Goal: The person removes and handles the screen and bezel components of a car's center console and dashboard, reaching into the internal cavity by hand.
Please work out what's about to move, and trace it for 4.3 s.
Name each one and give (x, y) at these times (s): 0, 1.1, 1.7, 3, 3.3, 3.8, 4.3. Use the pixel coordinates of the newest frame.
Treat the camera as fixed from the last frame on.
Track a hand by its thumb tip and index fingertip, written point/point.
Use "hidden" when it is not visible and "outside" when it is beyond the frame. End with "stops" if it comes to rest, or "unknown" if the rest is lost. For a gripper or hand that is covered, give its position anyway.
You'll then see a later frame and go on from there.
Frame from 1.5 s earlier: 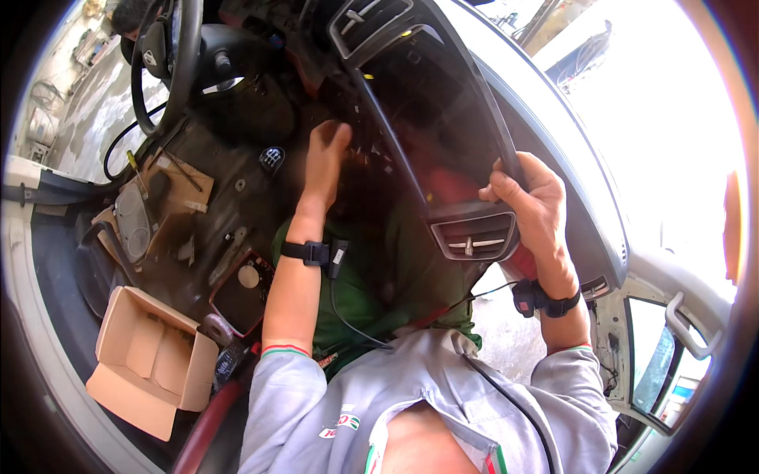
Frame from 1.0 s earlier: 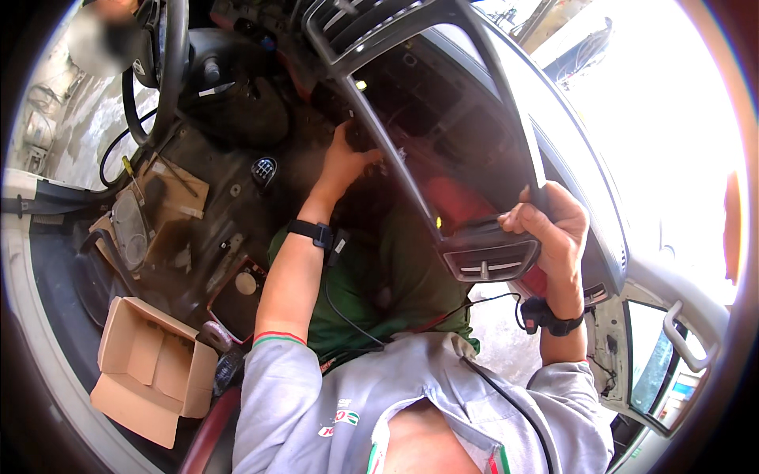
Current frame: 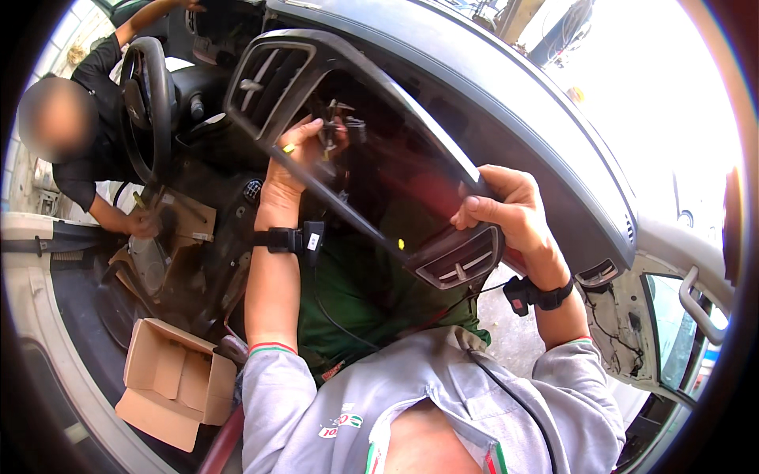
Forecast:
black dashboard bezel with air vents: (374, 154) (331, 140) (342, 125) (342, 96) (326, 95) (332, 98) (332, 98)
wiring harness with connectors: (338, 133) (338, 127) (347, 145) (357, 147) stops
left hand: (316, 117)/(334, 112) (315, 110)/(346, 97) (333, 123)/(368, 115) (316, 119)/(322, 130) (315, 108)/(285, 110) (326, 125)/(331, 122) (323, 119)/(326, 121)
right hand: (466, 204)/(461, 193) (400, 152)/(404, 153) (411, 137)/(417, 139) (396, 108)/(397, 98) (391, 108)/(391, 102) (384, 102)/(386, 99) (402, 91)/(406, 76)

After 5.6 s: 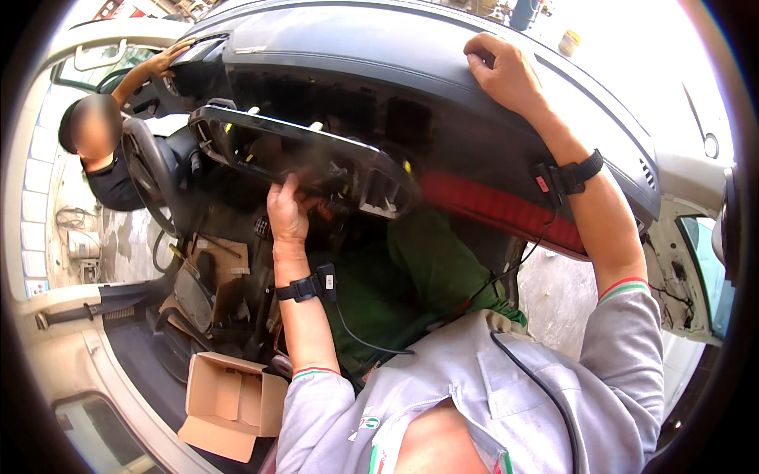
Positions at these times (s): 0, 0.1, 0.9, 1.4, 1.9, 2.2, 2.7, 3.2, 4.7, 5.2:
black dashboard bezel with air vents: (302, 156) (300, 161) (355, 210) (333, 175) (333, 163) (330, 158) (314, 135) (303, 127) (318, 132) (315, 137)
wiring harness with connectors: (326, 201) (326, 201) hidden hidden (361, 167) (337, 143) (316, 166) (320, 176) (331, 180) (331, 180)
left hand: (291, 173)/(296, 168) (293, 180)/(299, 173) (317, 183)/(322, 159) (322, 174)/(306, 163) (358, 140)/(320, 148) (321, 116)/(334, 122) (310, 141)/(315, 149) (315, 153)/(322, 162) (301, 147)/(316, 151) (295, 150)/(309, 148)
right hand: (471, 55)/(469, 50) (469, 55)/(468, 51) (541, 251)/(542, 157) (411, 188)/(425, 174) (397, 177)/(403, 162) (391, 170)/(404, 158) (362, 138)/(375, 127) (352, 114)/(364, 105) (404, 177)/(431, 181) (398, 181)/(420, 188)

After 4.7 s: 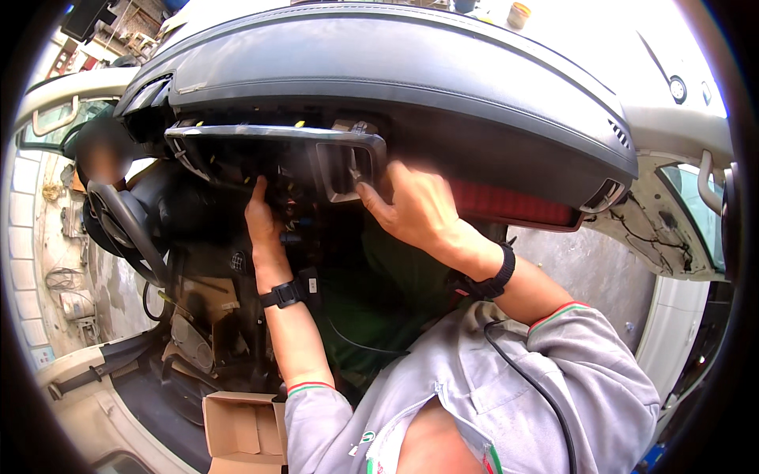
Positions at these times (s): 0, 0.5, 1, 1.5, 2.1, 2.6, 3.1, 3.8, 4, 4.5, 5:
black dashboard bezel with air vents: (273, 159) (271, 164) (272, 161) (268, 165) (262, 163) (268, 149) (266, 146) (254, 156) (256, 155) (260, 154) (267, 159)
left hand: (261, 175)/(277, 176) (255, 180)/(269, 174) (265, 181)/(272, 171) (250, 180)/(263, 164) (253, 180)/(270, 163) (258, 170)/(281, 162) (266, 170)/(291, 170) (216, 142)/(162, 128) (215, 143)/(165, 128) (216, 137)/(171, 117) (180, 140)/(187, 134)
right hand: (365, 189)/(394, 188) (362, 194)/(385, 196) (366, 185)/(386, 184) (369, 185)/(387, 183) (329, 118)/(343, 78) (335, 96)/(345, 63) (289, 130)/(288, 75) (281, 133)/(256, 76) (281, 130)/(256, 75) (280, 118)/(255, 74) (282, 116)/(250, 75)

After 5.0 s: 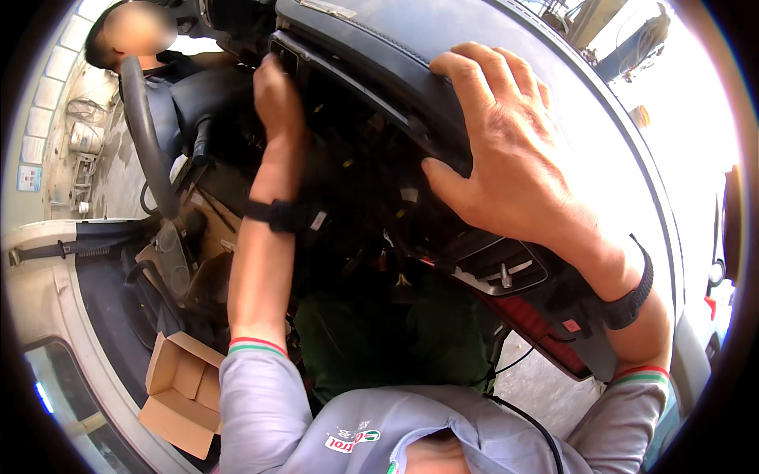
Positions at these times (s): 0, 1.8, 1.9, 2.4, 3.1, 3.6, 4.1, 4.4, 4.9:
black dashboard bezel with air vents: (379, 166) (394, 164) (401, 158) (403, 169) (405, 180) (398, 170) (404, 173) (406, 170) (417, 167)
left hand: (269, 58)/(282, 53) (326, 199)/(310, 164) (343, 211)/(318, 171) (440, 209)/(437, 194) (376, 195)/(387, 148) (356, 153)/(362, 177) (465, 212)/(460, 186) (481, 205)/(492, 184) (478, 180)/(479, 184)
right hand: (449, 147)/(449, 58) (446, 146)/(465, 57) (445, 144)/(466, 59) (445, 161)/(465, 65) (446, 154)/(463, 57) (446, 149)/(460, 57) (444, 146)/(465, 70) (438, 142)/(461, 71) (523, 214)/(550, 123)

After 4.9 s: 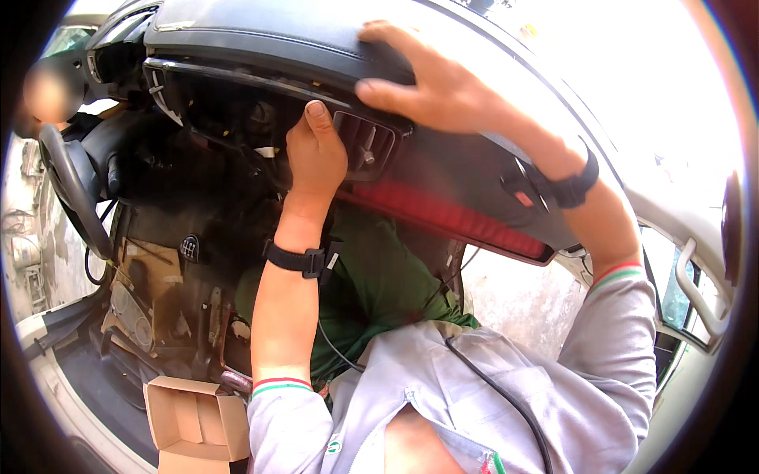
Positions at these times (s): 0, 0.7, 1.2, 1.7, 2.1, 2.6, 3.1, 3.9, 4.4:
left hand: (315, 100)/(335, 114) (340, 105)/(345, 107) (117, 82)/(128, 79) (140, 60)/(155, 62) (143, 53)/(151, 45) (179, 72)/(176, 59) (180, 68)/(177, 58) (171, 62)/(167, 53) (176, 67)/(175, 60)
right hand: (360, 106)/(358, 32) (410, 148)/(389, 46) (414, 155)/(391, 50) (415, 156)/(392, 48) (419, 162)/(391, 50) (415, 156)/(392, 51) (415, 151)/(390, 48) (410, 149)/(389, 48) (410, 148)/(389, 47)

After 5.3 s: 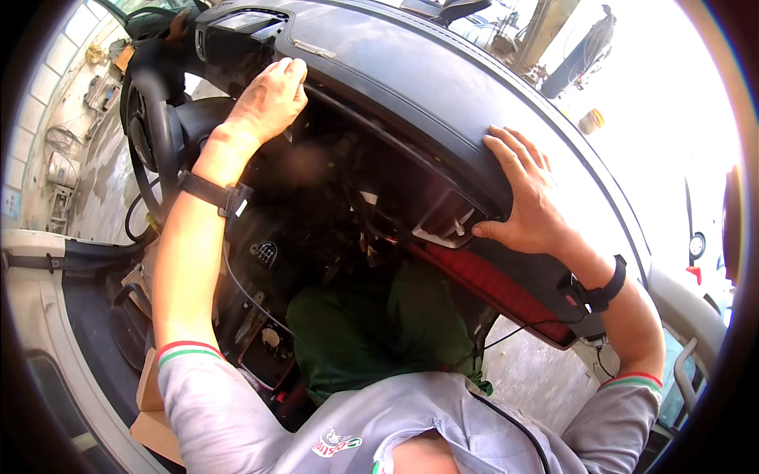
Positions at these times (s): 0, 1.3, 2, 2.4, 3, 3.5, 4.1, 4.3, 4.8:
left hand: (297, 82)/(294, 77) (466, 249)/(418, 177) (453, 219)/(417, 173) (450, 225)/(443, 218) (407, 193)/(411, 186) (430, 189)/(431, 202) (380, 169)/(394, 178) (345, 138)/(342, 152) (350, 143)/(339, 158)
right hand: (486, 222)/(491, 139) (480, 223)/(488, 140) (480, 217)/(486, 132) (475, 215)/(486, 132) (485, 217)/(492, 131) (481, 237)/(499, 135) (491, 224)/(494, 135) (493, 223)/(491, 137) (498, 225)/(493, 138)

